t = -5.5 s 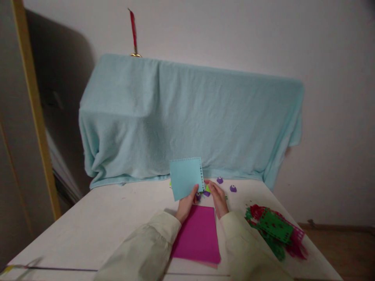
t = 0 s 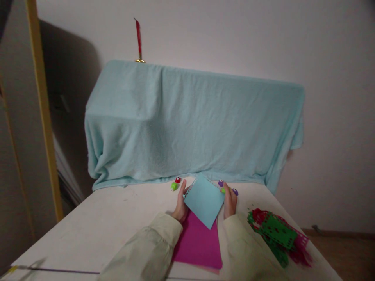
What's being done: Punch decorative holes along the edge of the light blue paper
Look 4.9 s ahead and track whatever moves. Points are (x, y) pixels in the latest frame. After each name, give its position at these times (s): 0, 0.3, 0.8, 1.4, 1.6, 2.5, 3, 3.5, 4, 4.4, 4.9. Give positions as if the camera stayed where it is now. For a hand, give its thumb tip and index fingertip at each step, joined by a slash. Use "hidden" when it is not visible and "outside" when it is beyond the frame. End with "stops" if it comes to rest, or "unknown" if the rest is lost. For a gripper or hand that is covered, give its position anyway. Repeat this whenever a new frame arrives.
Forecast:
light blue paper sheet: (204, 201) (206, 201) (210, 199) (209, 197) (209, 196) stops
left hand: (186, 183)/(199, 188) (193, 188)/(198, 187) (202, 192)/(203, 195) (199, 190)/(199, 194) (200, 190)/(199, 195) (198, 189)/(199, 193) (199, 189)/(198, 194) stops
right hand: (225, 184)/(222, 190) (227, 185)/(223, 190) (231, 185)/(225, 185) (234, 184)/(227, 187) (233, 184)/(227, 187) (230, 185)/(224, 184) (231, 184)/(224, 185) (227, 184)/(223, 187) (222, 185)/(221, 189) unknown

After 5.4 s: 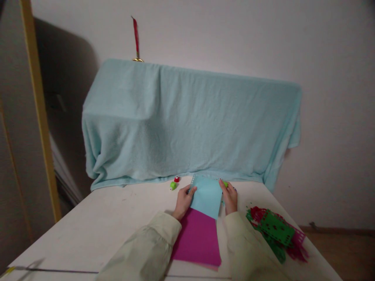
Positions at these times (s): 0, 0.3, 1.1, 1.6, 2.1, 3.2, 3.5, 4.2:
light blue paper sheet: (207, 196) (207, 197) (204, 193) (204, 192) (204, 192) (204, 191) (204, 191) (198, 201)
lime green craft hole punch: (226, 184) (226, 185) (224, 185) (223, 185) (222, 184) (222, 186) (218, 187) (212, 190)
left hand: (196, 188)/(195, 194) (197, 188)/(197, 193) (194, 186)/(194, 191) (194, 186)/(194, 190) (194, 186)/(195, 190) (193, 186)/(194, 191) (194, 187)/(194, 191) (184, 188)/(181, 175)
right hand: (221, 183)/(221, 185) (222, 184)/(221, 187) (220, 184)/(219, 185) (226, 182)/(221, 186) (223, 183)/(219, 184) (226, 182)/(220, 181) (220, 184)/(217, 188) (208, 190)/(208, 195)

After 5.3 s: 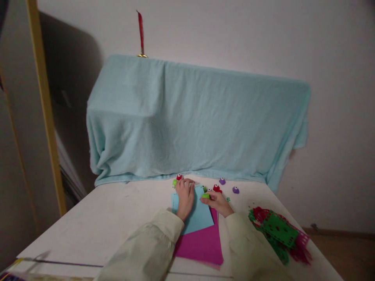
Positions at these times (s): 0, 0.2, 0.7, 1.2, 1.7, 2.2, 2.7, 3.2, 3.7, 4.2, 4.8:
left hand: (193, 184)/(195, 183) (195, 185)/(195, 186) (199, 186)/(200, 188) (201, 188)/(203, 191) stops
right hand: (203, 201)/(204, 201) (203, 202)/(204, 201) (211, 189)/(208, 192) (212, 186)/(210, 189) (210, 188)/(208, 190) (206, 191)/(206, 192) (205, 194)/(206, 193) (204, 194)/(205, 193) (204, 197)/(205, 195) stops

